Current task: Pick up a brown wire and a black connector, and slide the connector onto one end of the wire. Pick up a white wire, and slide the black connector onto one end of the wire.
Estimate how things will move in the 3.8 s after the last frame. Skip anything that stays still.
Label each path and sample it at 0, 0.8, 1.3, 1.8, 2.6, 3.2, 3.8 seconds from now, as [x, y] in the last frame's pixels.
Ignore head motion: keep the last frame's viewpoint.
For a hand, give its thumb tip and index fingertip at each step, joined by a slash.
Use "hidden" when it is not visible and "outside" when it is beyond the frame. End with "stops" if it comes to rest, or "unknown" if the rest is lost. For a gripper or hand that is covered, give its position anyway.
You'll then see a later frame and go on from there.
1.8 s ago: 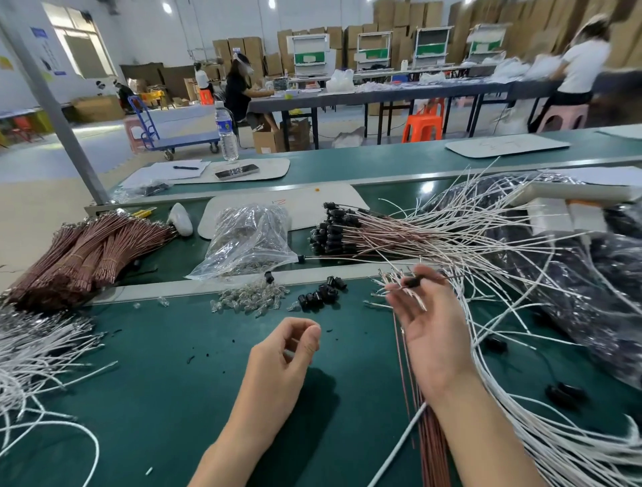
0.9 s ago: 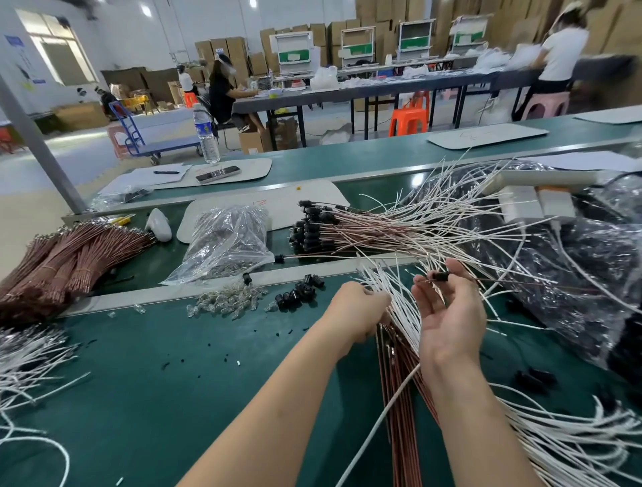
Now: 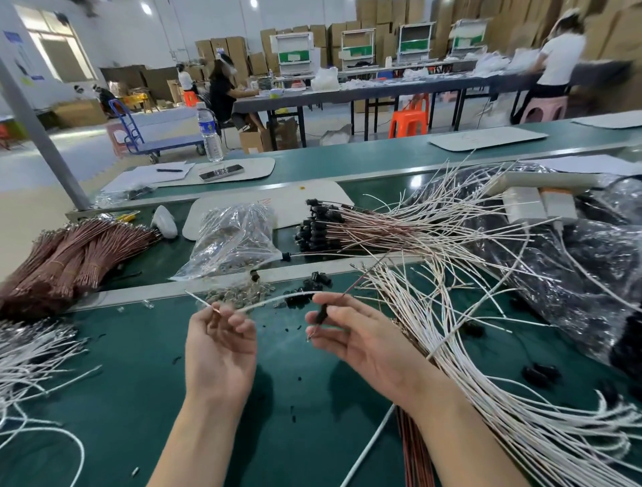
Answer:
black connector: [321, 314] [360, 287] [376, 283] [363, 283] [350, 289] [340, 293] [318, 305]
brown wire: [353, 284] [399, 272] [423, 283] [409, 279] [397, 280] [392, 289] [373, 301]
white wire: [301, 294] [238, 319] [240, 317] [236, 318] [217, 328] [208, 331] [206, 338]
left hand: [219, 303]/[216, 308] [264, 303]/[276, 305] [264, 306]/[275, 306] [263, 304]/[276, 307] [249, 301]/[262, 306] [279, 303]/[281, 302] [296, 307]/[297, 314]
right hand: [328, 311]/[311, 301] [364, 289]/[356, 274] [380, 284]/[374, 270] [368, 290]/[360, 269] [356, 295]/[348, 275] [348, 299]/[339, 281] [329, 309]/[318, 292]

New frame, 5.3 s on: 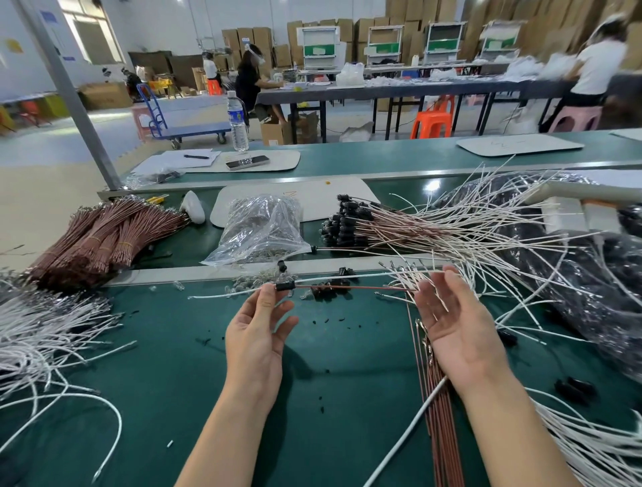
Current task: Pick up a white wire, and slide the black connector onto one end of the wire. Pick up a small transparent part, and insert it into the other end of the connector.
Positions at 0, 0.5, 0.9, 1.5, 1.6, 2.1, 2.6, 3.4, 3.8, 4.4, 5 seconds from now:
black connector: [285, 286] [263, 286] [259, 286] [324, 294] [347, 303] [360, 304] [356, 308] [361, 316] [357, 317] [358, 318] [361, 313]
brown wire: [346, 287] [329, 291] [324, 289] [381, 293] [403, 305] [418, 304] [415, 308] [425, 304] stops
white wire: [321, 279] [359, 275] [370, 275] [403, 251] [429, 281] [452, 308] [445, 289] [435, 277] [433, 271] [431, 272] [435, 276]
left hand: [272, 287]/[277, 286] [251, 286]/[256, 287] [243, 286]/[248, 287] [306, 294]/[315, 296] [329, 302]/[335, 304] [325, 303]/[331, 300] [331, 307]/[339, 311] [339, 315]/[344, 323] stops
right hand: [442, 273]/[440, 267] [493, 271]/[486, 267] [501, 273]/[493, 270] [356, 302]/[344, 289] [360, 298]/[349, 287] [367, 301]/[353, 292] [362, 307]/[348, 293] [366, 311]/[350, 296] [362, 310]/[347, 296] [363, 310]/[349, 295] [345, 318]/[347, 304]

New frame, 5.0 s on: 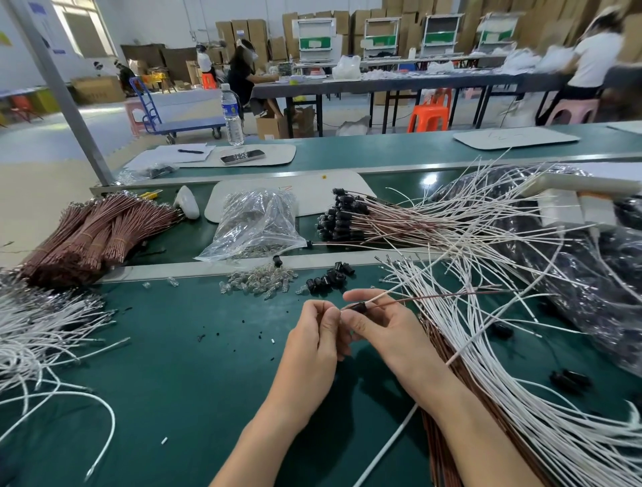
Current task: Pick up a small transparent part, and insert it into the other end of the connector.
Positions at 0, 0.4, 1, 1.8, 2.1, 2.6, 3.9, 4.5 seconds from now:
black connector: [357, 307] [367, 308] [370, 307] [398, 294] [401, 294] [391, 295] [373, 305] [371, 307]
brown wire: [421, 297] [429, 293] [431, 294] [453, 298] [458, 299] [449, 297] [430, 299] [428, 301]
white wire: [431, 269] [443, 276] [451, 281] [479, 292] [484, 296] [475, 298] [455, 303] [451, 301]
left hand: [334, 308]/[341, 321] [338, 309]/[344, 317] [342, 312]/[349, 316] [333, 294]/[323, 280] [304, 270]/[293, 256] [268, 278]/[268, 277] [342, 320]/[345, 306] [340, 318]/[347, 305]
right hand: [341, 312]/[342, 298] [350, 313]/[356, 307] [353, 311]/[357, 302] [376, 292]/[384, 286] [378, 292]/[388, 285] [369, 296]/[379, 286] [358, 308]/[362, 296] [356, 312]/[359, 300]

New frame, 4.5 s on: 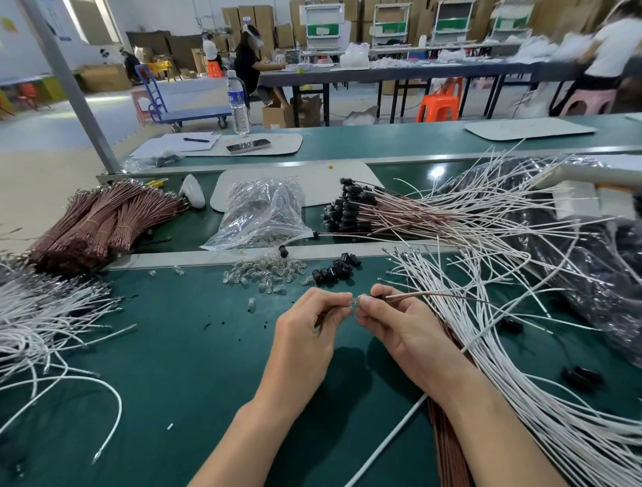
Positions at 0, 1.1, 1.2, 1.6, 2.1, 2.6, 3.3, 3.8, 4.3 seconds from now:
black connector: [379, 298] [379, 300] [377, 302] [374, 304] [362, 295] [354, 296] [346, 295] [323, 301] [320, 308]
brown wire: [437, 293] [438, 292] [437, 291] [435, 292] [420, 285] [414, 286] [409, 293] [393, 297] [390, 301]
white wire: [461, 294] [462, 290] [459, 288] [460, 288] [449, 282] [442, 280] [443, 295] [429, 294] [425, 293]
small transparent part: [353, 303] [355, 305] [354, 306] [355, 310] [349, 299] [343, 299] [334, 295] hidden hidden
left hand: [347, 309]/[354, 296] [355, 312]/[364, 300] [354, 316]/[360, 301] [350, 316]/[354, 309] [346, 307]/[348, 297] [344, 309]/[345, 295] [343, 301]/[341, 289] [341, 296]/[323, 314] [331, 303]/[323, 325]
right hand: [363, 303]/[366, 292] [357, 304]/[365, 296] [351, 305]/[365, 297] [359, 313]/[359, 299] [372, 284]/[356, 283] [366, 291]/[353, 285] [363, 291]/[364, 283] [357, 296]/[352, 295] [358, 296]/[347, 300]

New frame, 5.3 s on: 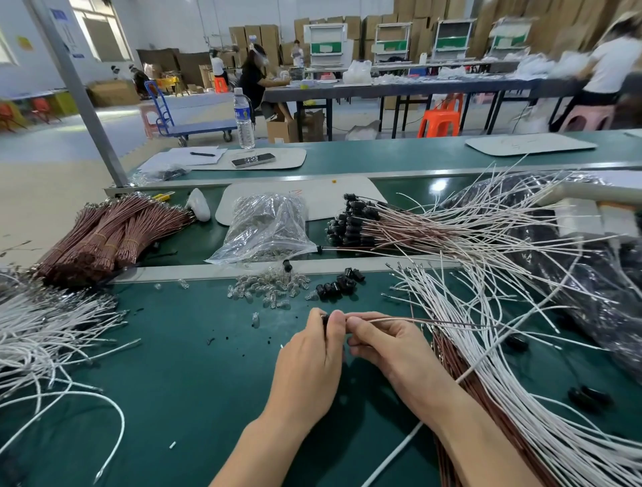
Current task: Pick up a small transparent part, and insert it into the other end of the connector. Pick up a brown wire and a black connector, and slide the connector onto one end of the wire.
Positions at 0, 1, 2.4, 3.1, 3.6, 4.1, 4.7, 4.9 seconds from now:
black connector: [325, 319] [370, 210] hidden hidden hidden hidden hidden hidden
brown wire: [399, 319] [427, 218] hidden hidden hidden hidden hidden hidden
white wire: [436, 321] [462, 218] hidden hidden hidden hidden hidden hidden
brown wire: hidden hidden hidden hidden [369, 302] [246, 291] [278, 300] [281, 300]
black connector: hidden hidden hidden hidden hidden [351, 278] [370, 302] [371, 299]
left hand: [335, 313]/[336, 337] [375, 209]/[366, 211] [415, 358]/[423, 367] [417, 363]/[420, 365] [334, 308]/[325, 326] [268, 294]/[274, 289] [295, 300]/[297, 298] [301, 303]/[302, 300]
right hand: [350, 322]/[335, 317] [447, 221]/[436, 228] [460, 309]/[452, 288] [452, 314]/[445, 288] [443, 303]/[433, 279] [343, 277]/[348, 263] [377, 310]/[373, 288] [378, 308]/[378, 281]

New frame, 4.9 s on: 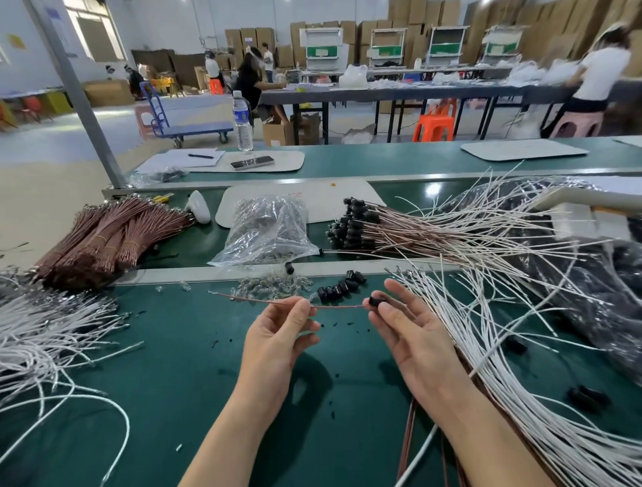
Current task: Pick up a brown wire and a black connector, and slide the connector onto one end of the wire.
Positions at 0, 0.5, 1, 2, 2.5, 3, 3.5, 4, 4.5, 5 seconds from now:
brown wire: [287, 302] [287, 303] [283, 304] [287, 320] [323, 304] [372, 304] [536, 307] [534, 307] [502, 282] [410, 298]
black connector: [375, 301] [370, 304] [371, 303] [356, 308] [375, 299] [365, 305] [494, 283] [489, 283] [458, 274] [388, 299]
white wire: hidden hidden hidden hidden hidden hidden hidden [463, 330] [410, 238] [302, 320]
left hand: [307, 305]/[307, 302] [309, 307]/[309, 304] [309, 305]/[308, 305] [343, 318]/[343, 322] [319, 304]/[319, 304] [327, 311]/[331, 308] [411, 298]/[413, 314] [439, 311]/[441, 319] [315, 170]/[326, 179] [233, 307]/[237, 313]
right hand: [382, 310]/[381, 283] [375, 312]/[375, 281] [376, 311]/[377, 280] [365, 314]/[362, 284] [387, 301]/[380, 285] [375, 307]/[368, 293] [501, 287]/[498, 281] [501, 288]/[495, 280] [467, 276]/[452, 267] [396, 300]/[381, 289]

